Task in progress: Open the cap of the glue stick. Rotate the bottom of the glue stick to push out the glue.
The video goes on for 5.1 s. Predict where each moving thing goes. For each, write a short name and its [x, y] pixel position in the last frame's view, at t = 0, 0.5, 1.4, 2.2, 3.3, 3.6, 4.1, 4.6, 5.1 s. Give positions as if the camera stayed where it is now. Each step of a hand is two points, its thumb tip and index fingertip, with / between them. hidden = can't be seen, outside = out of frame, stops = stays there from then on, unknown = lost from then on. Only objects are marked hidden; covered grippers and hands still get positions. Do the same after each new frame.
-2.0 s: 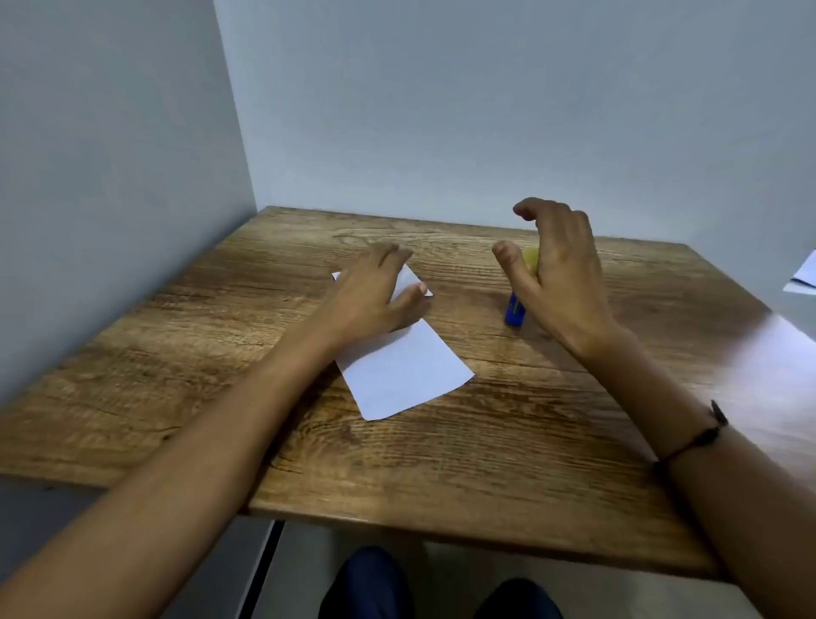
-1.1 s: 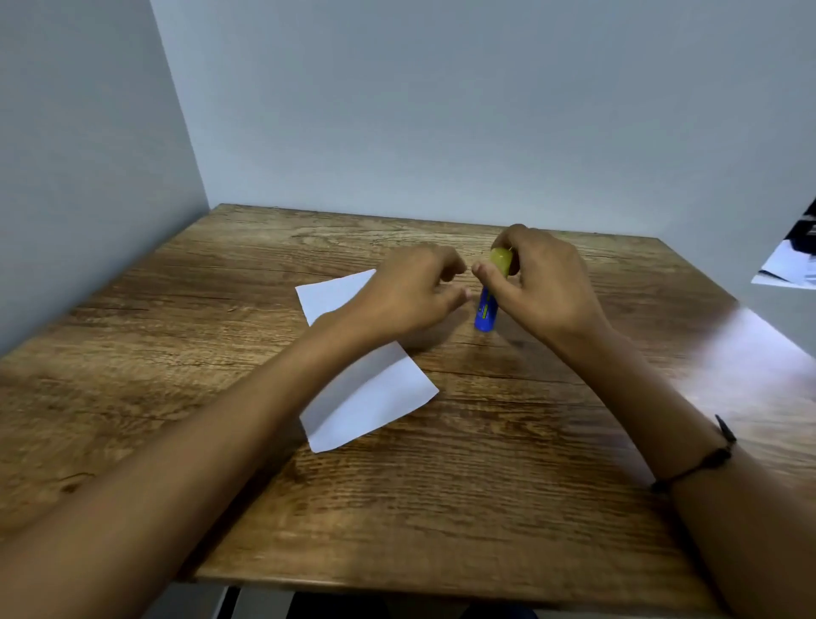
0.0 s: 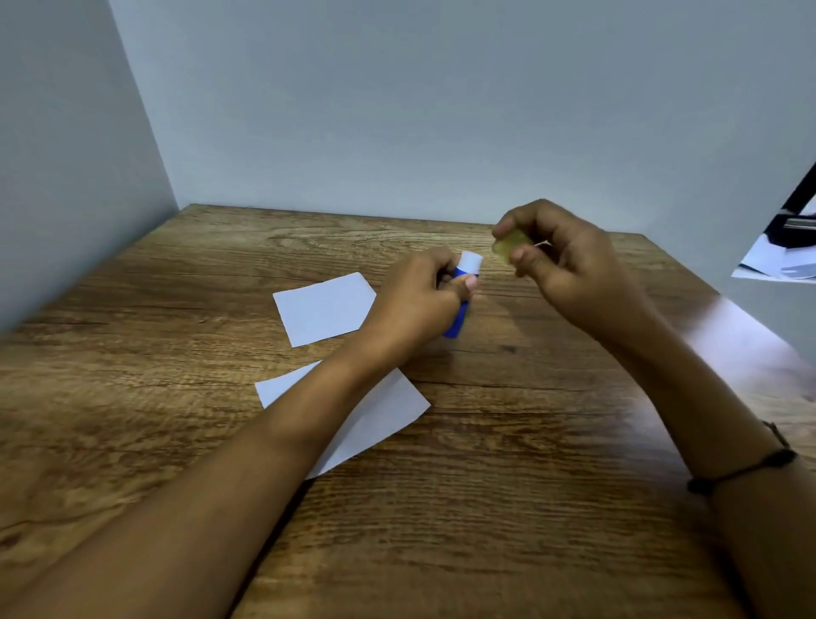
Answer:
blue glue stick: [462, 295] [447, 270] [435, 250] stops
yellow glue stick cap: [511, 244] [478, 317] hidden hidden hidden hidden hidden hidden hidden
left hand: [473, 274]/[465, 286] [459, 246]/[446, 263] [441, 226]/[441, 236] [439, 226]/[438, 237] [433, 220]/[436, 236] [433, 219]/[436, 234] [439, 220]/[440, 237] stops
right hand: [507, 248]/[489, 229] [461, 289]/[467, 246] [443, 279]/[445, 269] [450, 268]/[431, 279] [447, 271]/[433, 273] [453, 263]/[430, 273] [439, 281]/[438, 269] [443, 278]/[439, 274] [449, 271]/[433, 276]

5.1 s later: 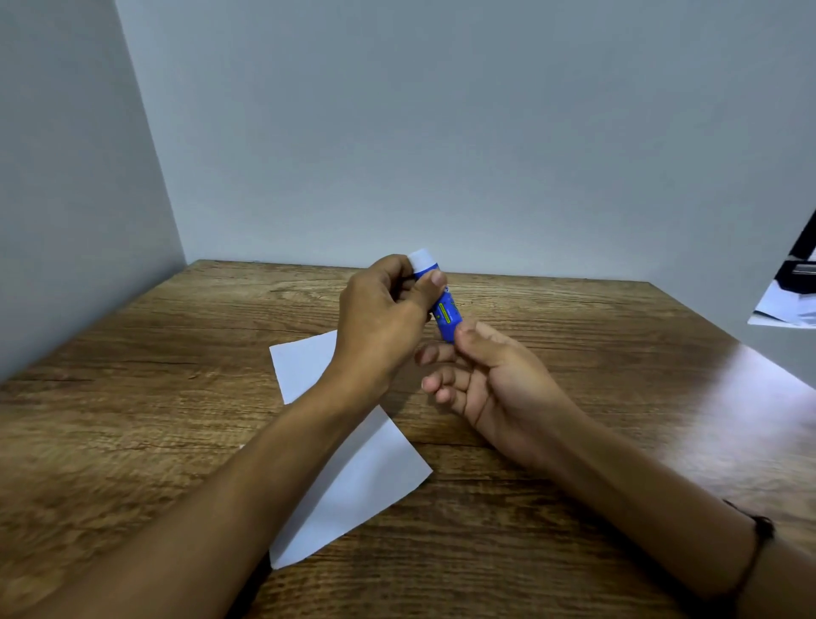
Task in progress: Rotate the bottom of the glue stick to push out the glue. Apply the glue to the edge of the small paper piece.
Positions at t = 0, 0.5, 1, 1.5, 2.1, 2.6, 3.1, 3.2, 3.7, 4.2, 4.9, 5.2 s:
blue glue stick: [437, 296] [436, 297] [437, 294] [441, 293] [437, 292] [435, 287] [435, 289] [435, 288] [438, 292] [438, 291] [492, 273] [523, 282]
small white paper piece: [318, 364] [318, 364] [318, 364] [318, 364] [318, 364] [318, 364] [318, 364] [318, 364] [318, 364] [318, 364] [318, 364] [345, 361]
left hand: [439, 270]/[435, 285] [432, 271]/[433, 285] [434, 266]/[433, 283] [439, 268]/[437, 286] [435, 265]/[436, 285] [432, 261]/[435, 278] [434, 265]/[437, 281] [431, 265]/[433, 281] [435, 267]/[432, 287] [435, 269]/[436, 284] [380, 317]/[387, 300] [385, 347]/[365, 333]
right hand: [450, 321]/[434, 327] [458, 313]/[423, 338] [457, 310]/[422, 330] [446, 323]/[441, 329] [461, 315]/[433, 334] [455, 310]/[433, 332] [451, 316]/[432, 326] [440, 327]/[438, 325] [440, 329]/[440, 327] [439, 331]/[439, 325] [500, 282]/[504, 278] [529, 264]/[523, 274]

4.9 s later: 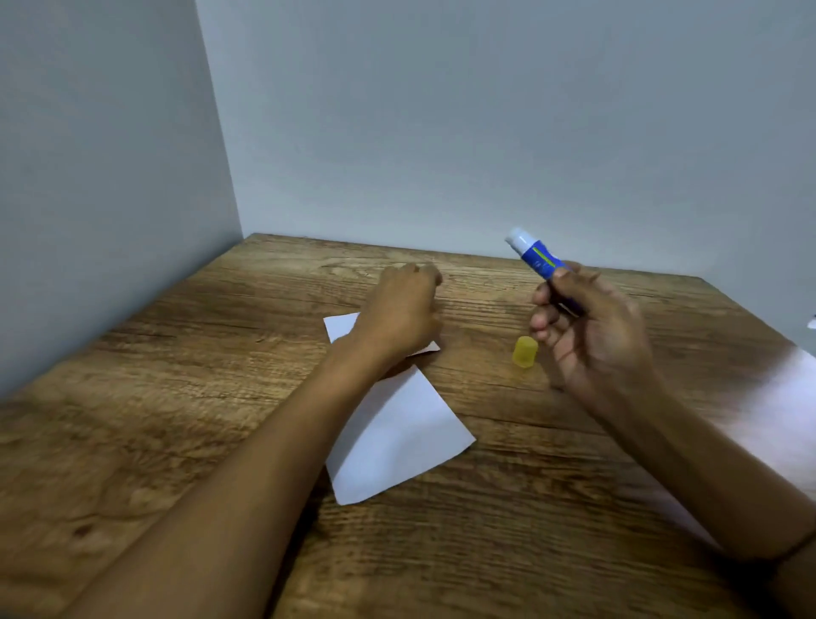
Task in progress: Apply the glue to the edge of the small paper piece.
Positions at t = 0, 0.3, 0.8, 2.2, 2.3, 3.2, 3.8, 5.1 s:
blue glue stick: [543, 262] [574, 272] [457, 272] [474, 307] [478, 310] [477, 280] [453, 280] [482, 319]
small white paper piece: [379, 336] [397, 336] [424, 348] [425, 351] [424, 351] [407, 348] stops
left hand: [428, 297]/[434, 281] [430, 326]/[411, 312] [448, 347]/[425, 351] [451, 342]/[430, 340] [449, 340]/[428, 340] [436, 335]/[434, 318] [441, 338]/[423, 330] [438, 335]/[411, 327]
right hand: [551, 271]/[555, 267] [581, 254]/[575, 264] [451, 281]/[460, 270] [464, 314]/[473, 302] [468, 318]/[475, 303] [463, 286]/[476, 274] [442, 285]/[455, 272] [466, 326]/[478, 311]

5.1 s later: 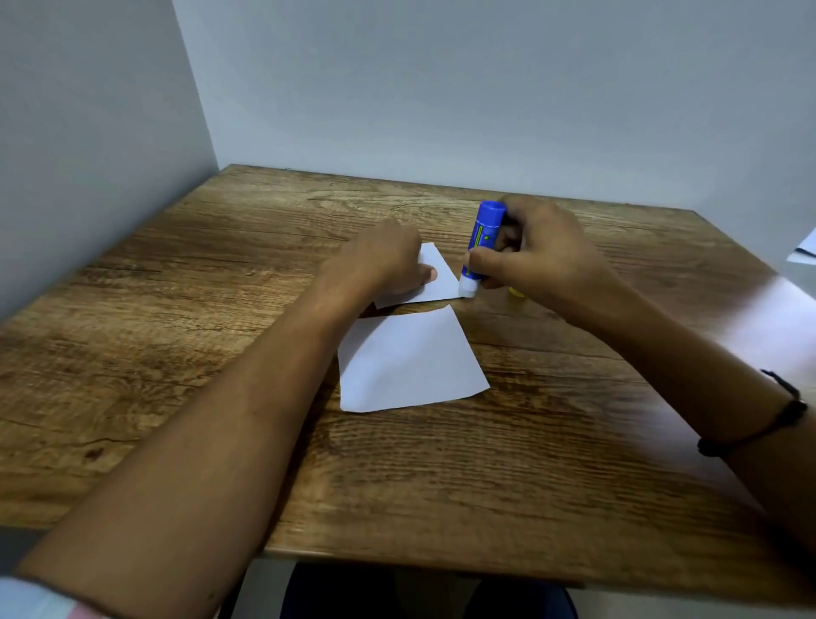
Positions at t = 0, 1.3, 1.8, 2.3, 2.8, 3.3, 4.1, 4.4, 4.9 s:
blue glue stick: [482, 246] [462, 218] [460, 239] [451, 259] [503, 229] [487, 211] [458, 219] [452, 226] [432, 249]
left hand: [435, 267]/[407, 261] [436, 278]/[446, 253] [432, 276]/[446, 255] [431, 275]/[433, 265] [404, 248]/[424, 245] [418, 253]/[425, 245] [418, 270]/[437, 250] [413, 274]/[436, 253] [408, 286]/[410, 285]
right hand: [466, 254]/[478, 239] [449, 226]/[465, 212] [449, 247]/[461, 232] [439, 261]/[451, 243] [484, 232]/[498, 215] [472, 219]/[485, 201] [444, 229]/[459, 212] [439, 237]/[453, 222] [421, 258]/[431, 240]

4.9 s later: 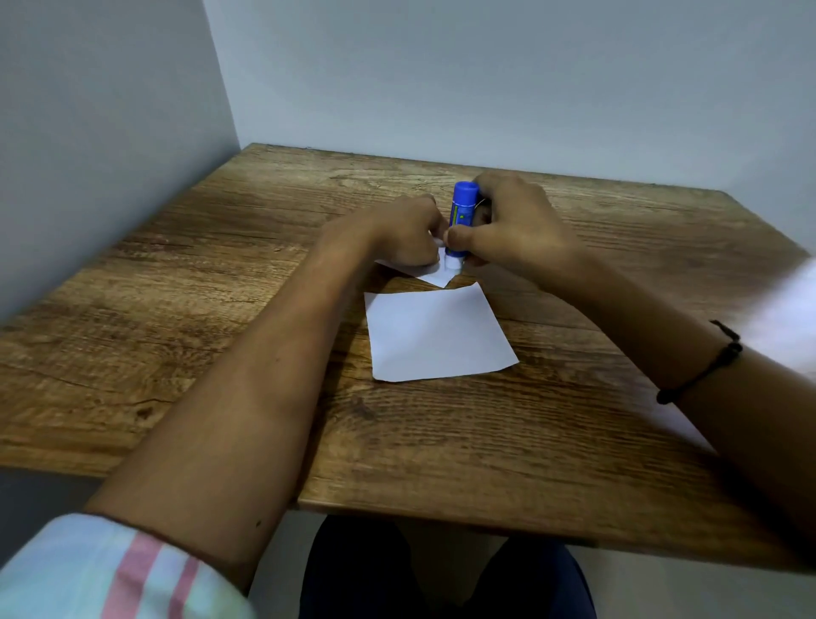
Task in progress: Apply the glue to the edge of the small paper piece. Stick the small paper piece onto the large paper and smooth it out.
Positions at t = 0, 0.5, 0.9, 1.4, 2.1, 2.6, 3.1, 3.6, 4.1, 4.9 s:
blue glue stick: [460, 225] [465, 225] [533, 205] [556, 243] [547, 249] stops
small white paper piece: [427, 258] [421, 251] [424, 247] [417, 252] [420, 254] [421, 261] [418, 265] [401, 310] [462, 385] [462, 385]
large white paper piece: [437, 333] [437, 333] [437, 333] [437, 333] [437, 333] [437, 333] [438, 324] [533, 384] [543, 340] [455, 345]
left hand: [433, 263]/[436, 262] [441, 254]/[443, 259] [436, 237]/[424, 241] [430, 223]/[416, 220] [440, 230]/[436, 229] [432, 245]/[438, 241] [407, 242]/[416, 242] [409, 290]/[385, 289] [425, 280]/[446, 301] [379, 298]/[388, 293]
right hand: [448, 235]/[458, 216] [447, 234]/[462, 204] [534, 210]/[564, 208] [540, 264]/[545, 243] [533, 266]/[542, 236] [490, 255]/[497, 269] [461, 285]/[476, 289] [570, 289]/[562, 300] [596, 260]/[584, 267] [502, 328]/[523, 350]

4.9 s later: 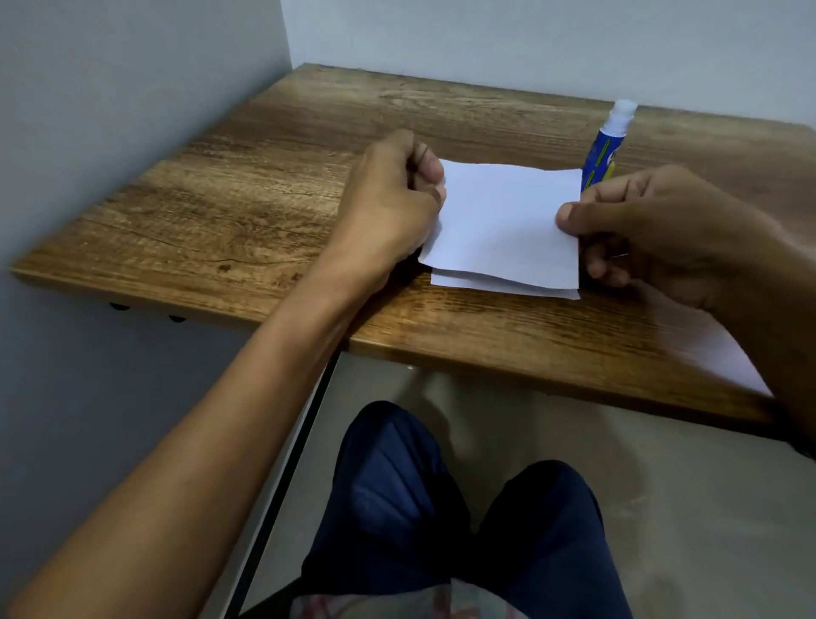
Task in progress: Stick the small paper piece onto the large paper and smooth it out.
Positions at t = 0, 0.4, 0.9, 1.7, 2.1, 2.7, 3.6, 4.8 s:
large white paper piece: [504, 225] [515, 227] [512, 226] [511, 233] [510, 230] [508, 236] [507, 251] [508, 256]
left hand: [431, 190]/[443, 177] [443, 222]/[451, 185] [431, 217]/[449, 161] [445, 233]/[455, 175] [446, 235]/[459, 180] [449, 239]/[461, 187] [446, 257]/[457, 227] [467, 273]/[472, 221]
right hand: [549, 221]/[568, 239] [555, 224]/[576, 238] [551, 222]/[572, 236] [549, 228]/[569, 241] [549, 226]/[570, 241] [546, 230]/[566, 243] [551, 244]/[556, 205] [524, 261]/[536, 204]

